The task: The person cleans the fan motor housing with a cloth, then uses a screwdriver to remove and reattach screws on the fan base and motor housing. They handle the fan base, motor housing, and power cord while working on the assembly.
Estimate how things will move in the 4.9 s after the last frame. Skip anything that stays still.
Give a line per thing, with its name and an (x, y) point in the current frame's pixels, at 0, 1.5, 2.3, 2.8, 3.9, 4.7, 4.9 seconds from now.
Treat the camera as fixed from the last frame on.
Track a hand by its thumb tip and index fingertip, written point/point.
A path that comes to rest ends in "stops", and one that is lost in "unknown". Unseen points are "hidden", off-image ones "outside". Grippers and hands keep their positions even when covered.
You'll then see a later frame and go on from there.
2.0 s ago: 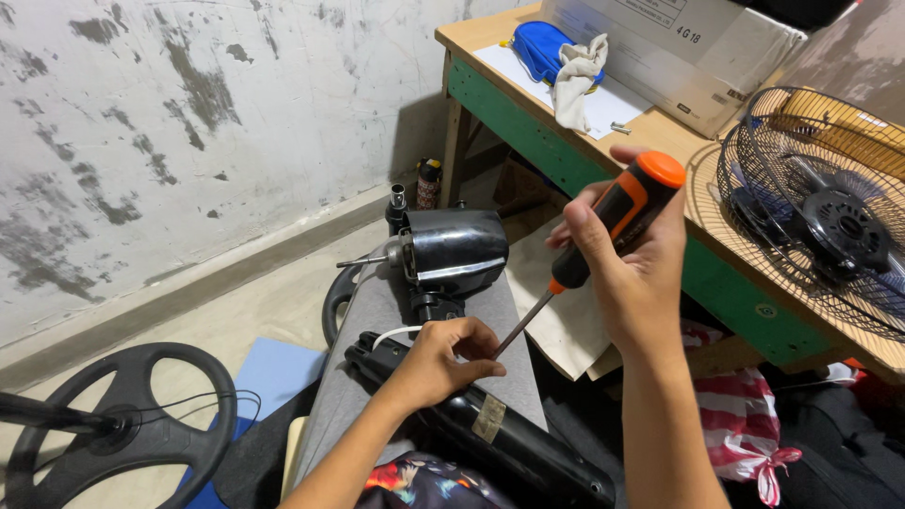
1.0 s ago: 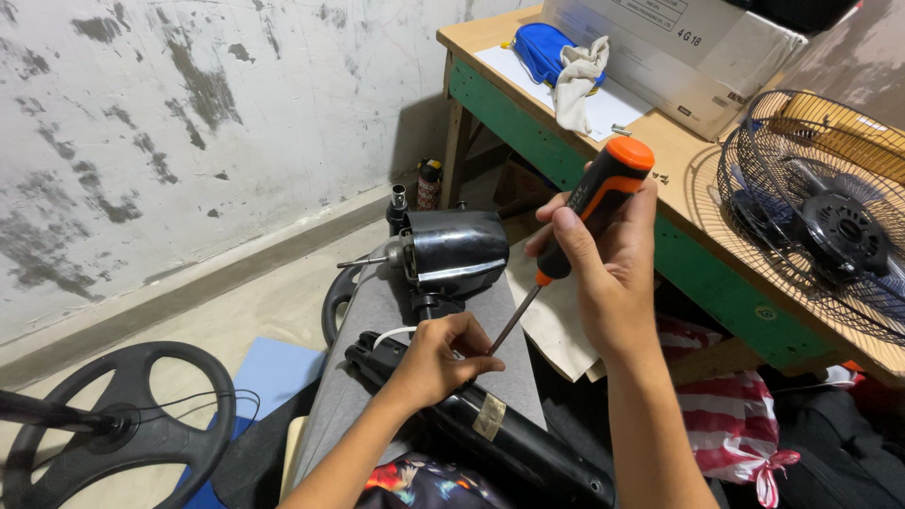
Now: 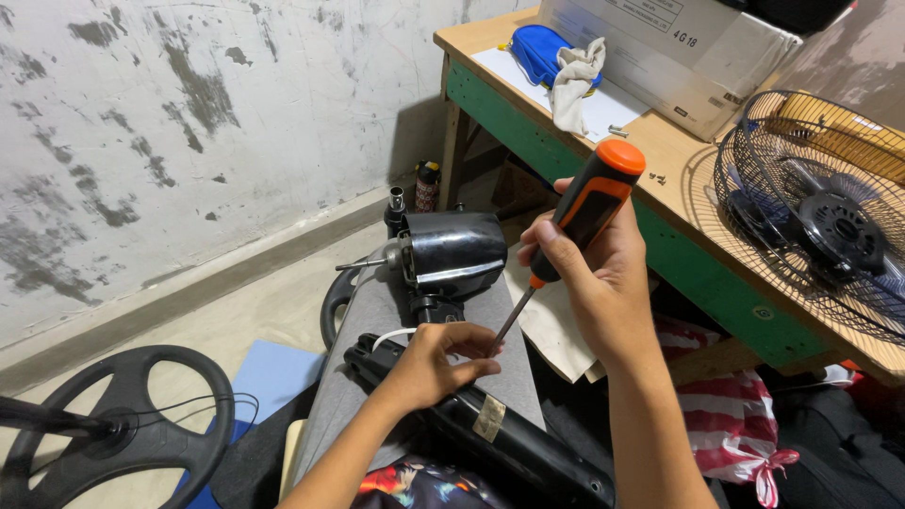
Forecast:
orange and black screwdriver: (550, 263) (556, 269) (554, 270) (465, 205) (474, 220) (475, 220) (453, 218)
left hand: (495, 366)/(495, 347) (501, 367)/(501, 351) (498, 364)/(504, 355) (464, 318)/(470, 303) (462, 325)/(470, 306) (462, 327)/(470, 311) (462, 326)/(469, 314)
right hand: (544, 231)/(561, 190) (533, 247)/(539, 220) (577, 265)/(537, 221) (482, 377)/(476, 377) (473, 379)/(479, 385) (477, 385)/(474, 385) (480, 386)/(477, 386)

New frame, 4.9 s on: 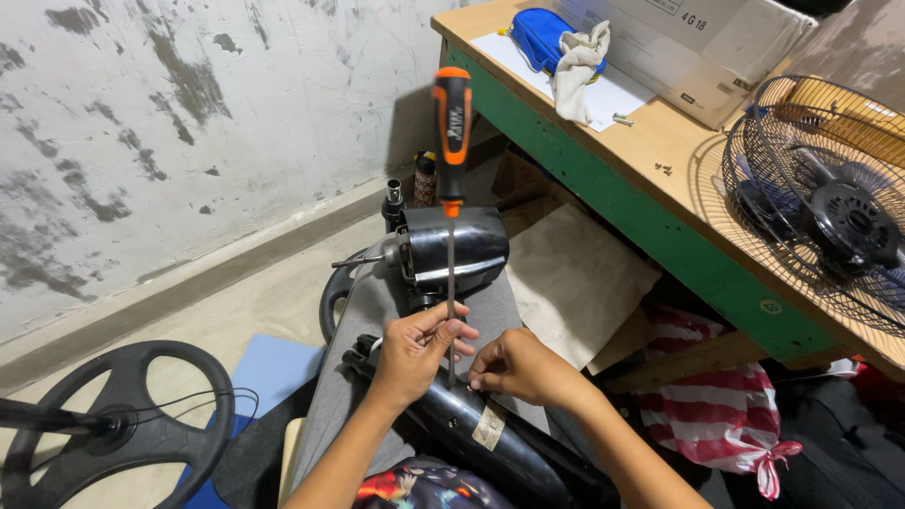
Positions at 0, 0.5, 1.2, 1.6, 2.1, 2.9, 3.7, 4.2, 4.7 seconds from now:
orange and black screwdriver: (451, 211) (460, 234) (498, 244) (513, 248) (519, 249) (537, 270) (544, 270) (532, 271) (534, 251)
left hand: (461, 323)/(469, 310) (477, 338)/(483, 333) (487, 347)/(493, 341) (486, 348)/(495, 344) (487, 351)/(499, 343) (499, 363)/(505, 344) (500, 357)/(507, 339) (502, 361)/(492, 347) (504, 351)/(500, 335)

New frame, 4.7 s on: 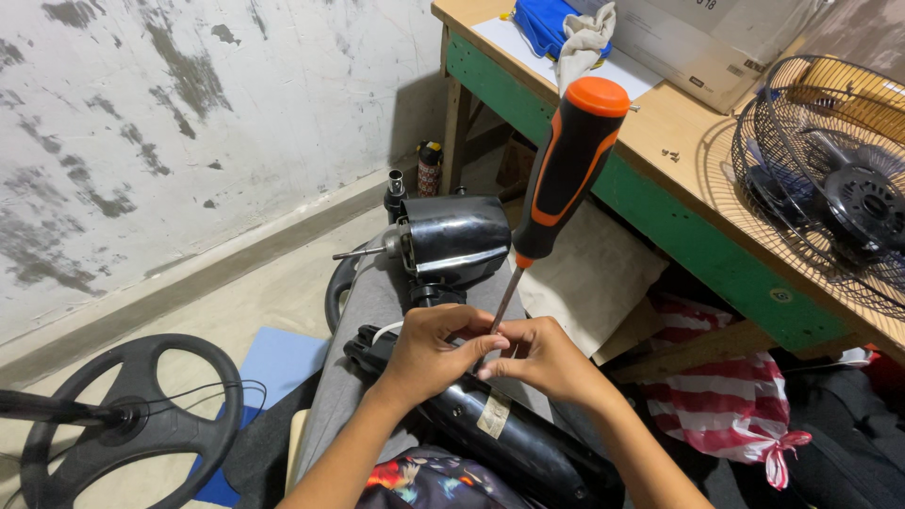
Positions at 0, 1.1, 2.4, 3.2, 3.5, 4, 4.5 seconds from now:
orange and black screwdriver: (533, 242) (513, 215) (512, 221) stops
black wire fan grille with blades: (837, 185) (837, 185) (883, 173) outside (890, 162) stops
left hand: (503, 344)/(499, 328) (494, 313)/(503, 299) stops
right hand: (484, 369)/(480, 361) (643, 275)/(638, 268) (726, 180)/(726, 181) (833, 232)/(836, 232) (762, 216)/(762, 215) (752, 221)/(760, 211) (765, 222)/(768, 212)

